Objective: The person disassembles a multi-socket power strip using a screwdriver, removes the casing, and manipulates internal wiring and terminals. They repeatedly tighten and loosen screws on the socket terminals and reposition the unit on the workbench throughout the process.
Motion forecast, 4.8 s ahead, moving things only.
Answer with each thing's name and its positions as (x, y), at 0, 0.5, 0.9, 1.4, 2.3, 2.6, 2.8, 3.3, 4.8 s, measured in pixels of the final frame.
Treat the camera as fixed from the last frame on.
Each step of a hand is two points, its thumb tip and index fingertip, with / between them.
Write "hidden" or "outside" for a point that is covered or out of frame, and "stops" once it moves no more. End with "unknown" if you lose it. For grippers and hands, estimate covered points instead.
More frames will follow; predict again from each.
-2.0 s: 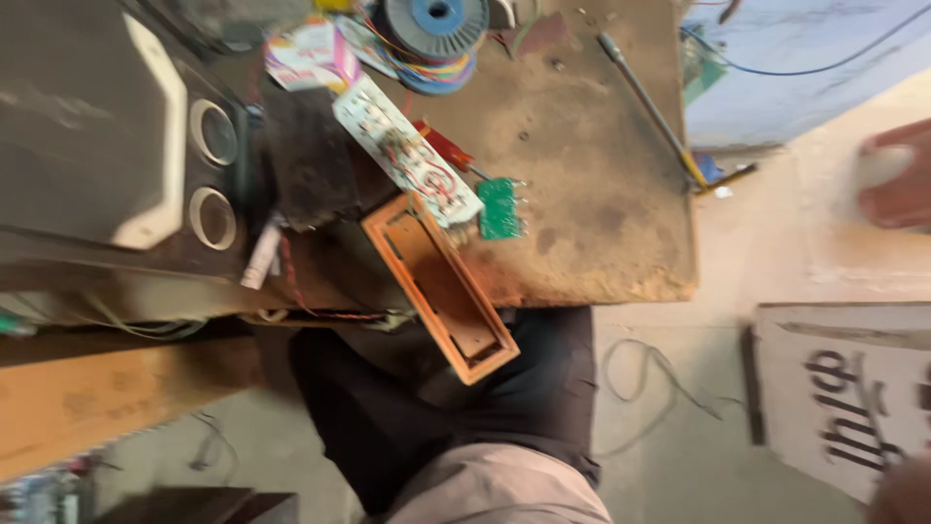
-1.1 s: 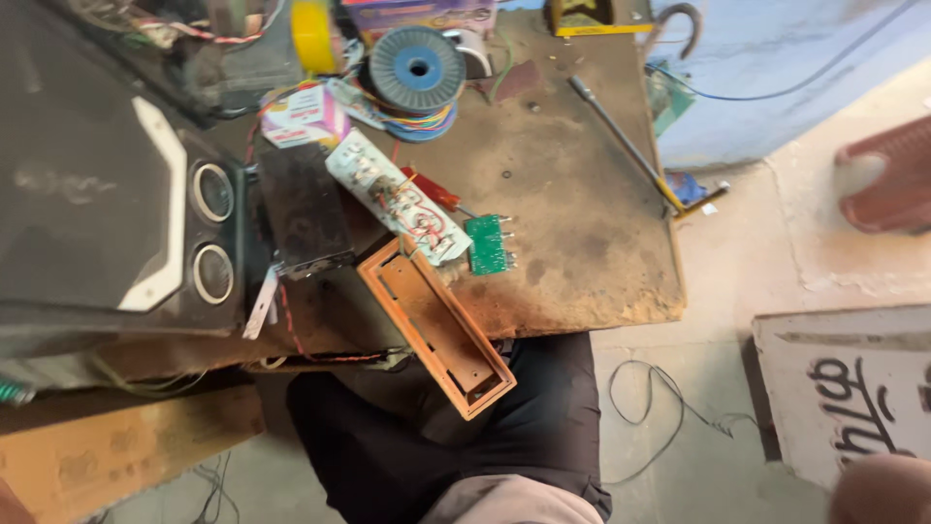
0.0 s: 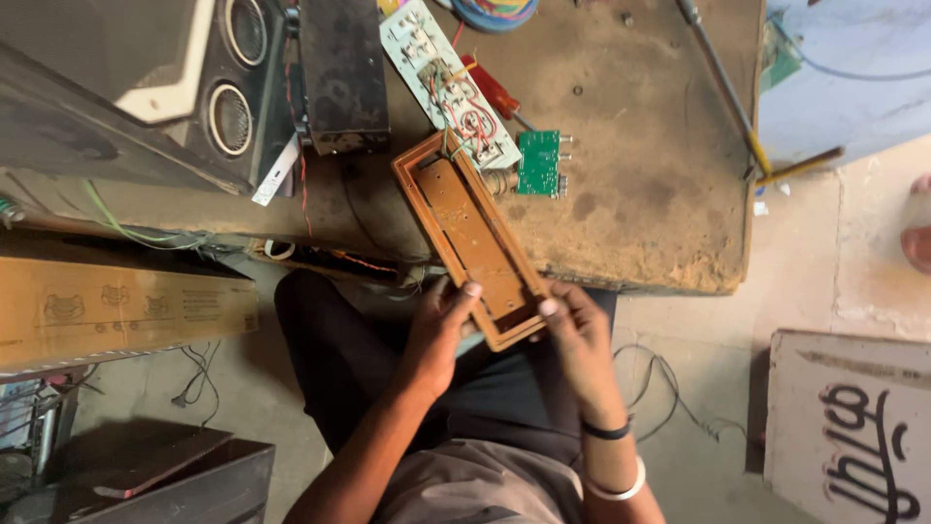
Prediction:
orange power strip casing: (473, 240) (553, 218) (543, 230) (557, 240) (675, 248) (664, 243) (644, 224) (607, 218) (607, 218)
white multi-socket panel: (447, 87) (447, 87) (447, 87) (447, 87) (511, 175) (510, 204) (511, 202) (507, 197) (494, 195)
red-handled screwdriver: (500, 100) (500, 100) (500, 100) (500, 100) (500, 100) (500, 100) (500, 100) (498, 78) (444, 175)
left hand: (476, 287)/(483, 276) (453, 256)/(456, 243) (455, 226)/(414, 184) (468, 224)/(445, 177) (445, 184)/(423, 116) (465, 212)/(441, 138) (452, 217)/(435, 139) (436, 208)/(416, 131) (469, 211)/(453, 164)
right hand: (550, 301)/(539, 287) (682, 219)/(646, 214) (713, 333)/(688, 331) (626, 316)/(609, 308) (789, 264)/(781, 209) (776, 244)/(780, 208) (758, 187)/(768, 170) (516, 104)/(511, 70) (456, 195)/(433, 135)

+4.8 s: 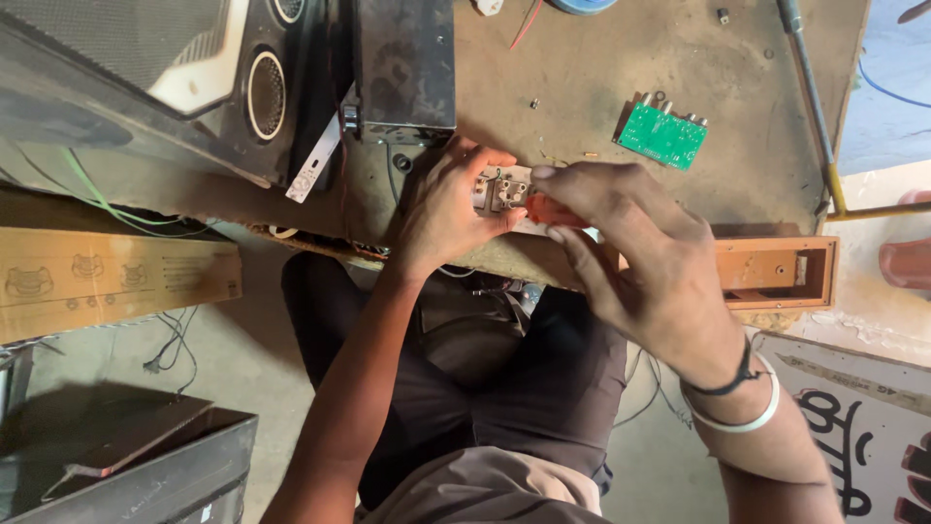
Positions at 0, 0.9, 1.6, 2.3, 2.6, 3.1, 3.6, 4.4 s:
white multi-socket panel: (541, 196) (544, 202) (563, 208) (559, 204) (562, 204) (562, 205) (562, 204) (547, 203)
red-handled screwdriver: (550, 208) (564, 208) (688, 228) (642, 189) (623, 143) (637, 143) (650, 220) (568, 206)
right hand: (551, 226)/(550, 163) (572, 231)/(598, 148) (711, 231)/(773, 202) (633, 198)/(691, 110) (602, 155)/(649, 42) (610, 147)/(669, 89) (634, 220)/(647, 206) (569, 221)/(577, 195)

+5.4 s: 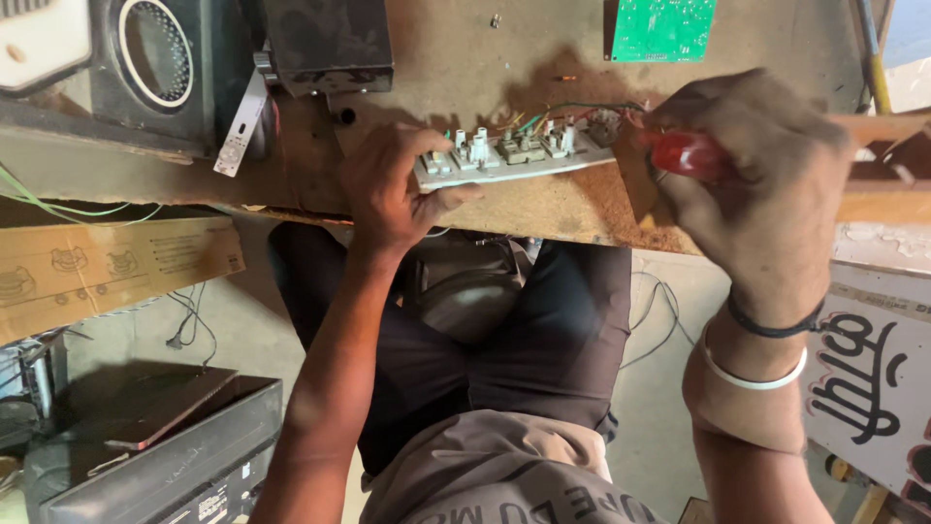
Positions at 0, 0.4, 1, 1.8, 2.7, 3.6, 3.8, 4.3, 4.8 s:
orange power strip casing: (858, 167) (669, 5) stops
white multi-socket panel: (516, 153) (549, 137) (539, 127) (560, 158) stops
red-handled screwdriver: (681, 151) (894, 376) (535, 237) (642, 262) (635, 274) (641, 259) (639, 264) (626, 280) (632, 253)
left hand: (488, 192)/(440, 144) (456, 117)/(436, 140) (447, 94)/(432, 125) (473, 160)/(465, 162) (510, 171)/(518, 158) (515, 173)/(524, 158) stops
right hand: (685, 145)/(686, 133) (864, 267)/(832, 238) (529, 239)/(522, 156) (707, 282)/(670, 264) (668, 298)/(683, 291) (688, 278)/(688, 269) (678, 286)/(686, 289) (634, 308)/(673, 294) (632, 308)/(665, 268)

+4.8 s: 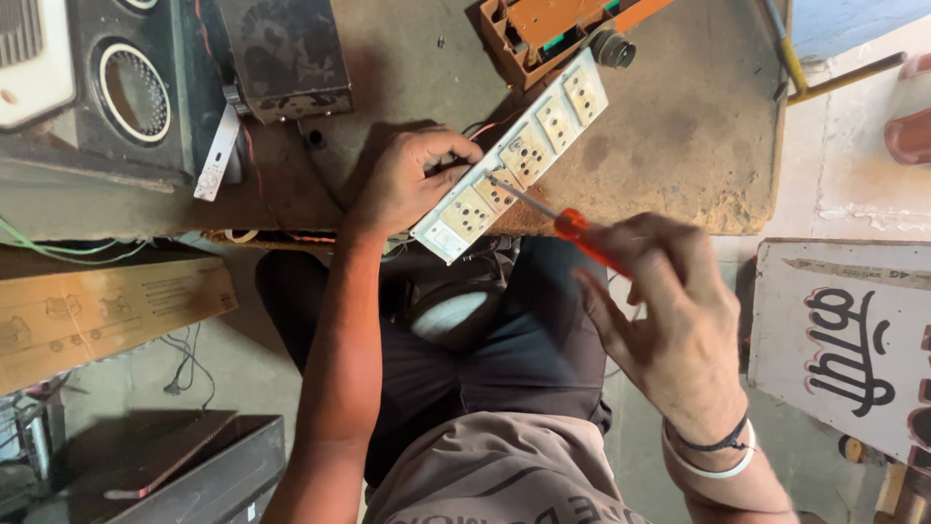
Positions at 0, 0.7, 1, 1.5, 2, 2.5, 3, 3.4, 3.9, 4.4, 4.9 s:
red-handled screwdriver: (576, 229) (587, 219) (581, 228) (577, 220) (580, 207) (656, 214) (599, 234) (593, 232) (594, 228) (571, 243) (585, 225)
right hand: (584, 280)/(606, 238) (599, 244)/(636, 218) (586, 262)/(631, 210) (562, 249)/(632, 191) (567, 232)/(641, 174) (658, 230)/(776, 209) (602, 256)/(684, 241) (599, 249)/(687, 233) (599, 246)/(676, 246) (558, 260)/(622, 256) (577, 238)/(681, 217)

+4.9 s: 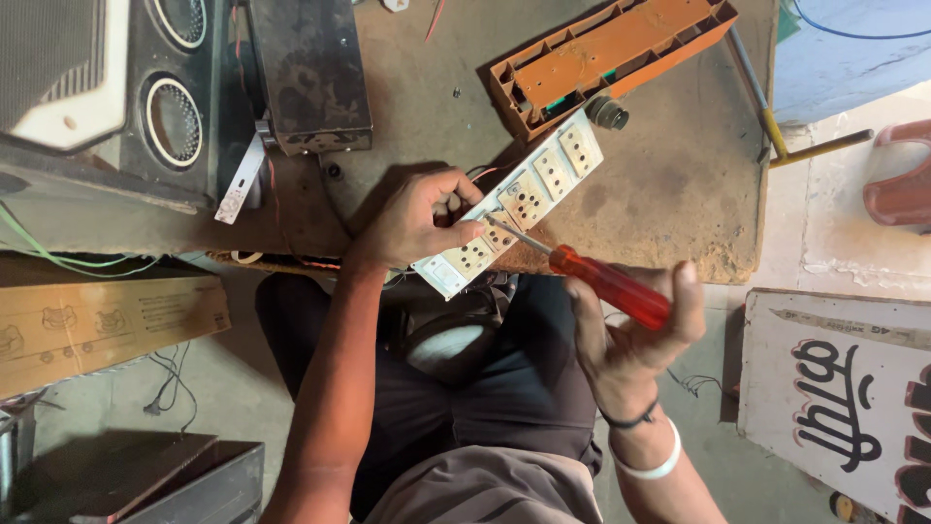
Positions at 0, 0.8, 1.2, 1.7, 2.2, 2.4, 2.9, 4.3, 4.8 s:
white multi-socket panel: (509, 204) (509, 204) (511, 204) (511, 201) (503, 193) (496, 194) (498, 193) (562, 201) (554, 205)
red-handled screwdriver: (582, 269) (576, 282) (553, 278) (541, 269) (546, 269) (533, 264) (552, 261) (573, 326) (560, 331)
left hand: (481, 233)/(478, 208) (479, 230)/(478, 211) (483, 231)/(479, 212) (485, 226)/(473, 202) (478, 216)/(466, 200) (470, 212)/(458, 201) (472, 213)/(468, 199) (511, 243)/(519, 223) (511, 232)/(508, 217)
right hand: (574, 280)/(671, 268) (583, 301)/(628, 308) (567, 316)/(586, 311) (555, 306)/(575, 298) (557, 308)/(577, 287) (544, 312)/(534, 293) (555, 290)/(587, 259) (580, 359)/(590, 321) (573, 357)/(567, 321)

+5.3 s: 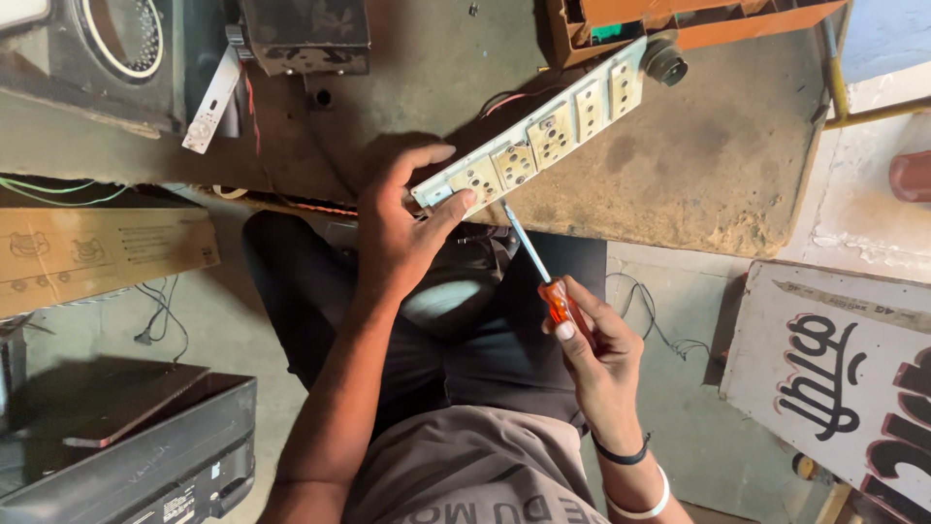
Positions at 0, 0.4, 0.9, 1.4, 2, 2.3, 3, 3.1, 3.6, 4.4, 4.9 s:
white multi-socket panel: (532, 137) (538, 137) (557, 142) (546, 132) (542, 132) (543, 131) (554, 146) (548, 140) (544, 135) (543, 138) (538, 144)
red-handled screwdriver: (553, 294) (537, 268) (546, 291) (547, 272) (542, 286) (540, 274) (528, 286) (521, 286) (523, 284) (576, 262) (587, 269)
left hand: (473, 193)/(454, 150) (481, 189)/(471, 162) (492, 200)/(487, 180) (487, 196)/(477, 151) (470, 183)/(469, 140) (475, 185)/(472, 141) (472, 211)/(483, 170) (467, 203)/(475, 165) (469, 201)/(471, 167) (477, 215)/(476, 168) (497, 154)/(511, 129)
right hand: (560, 323)/(569, 280) (539, 300)/(557, 260) (547, 322)/(564, 284) (578, 300)/(537, 283) (541, 314)/(551, 279) (542, 303)/(552, 269) (548, 306)/(529, 285) (540, 304)/(522, 283) (521, 311)/(528, 285) (579, 285)/(586, 269) (583, 290)/(606, 264)

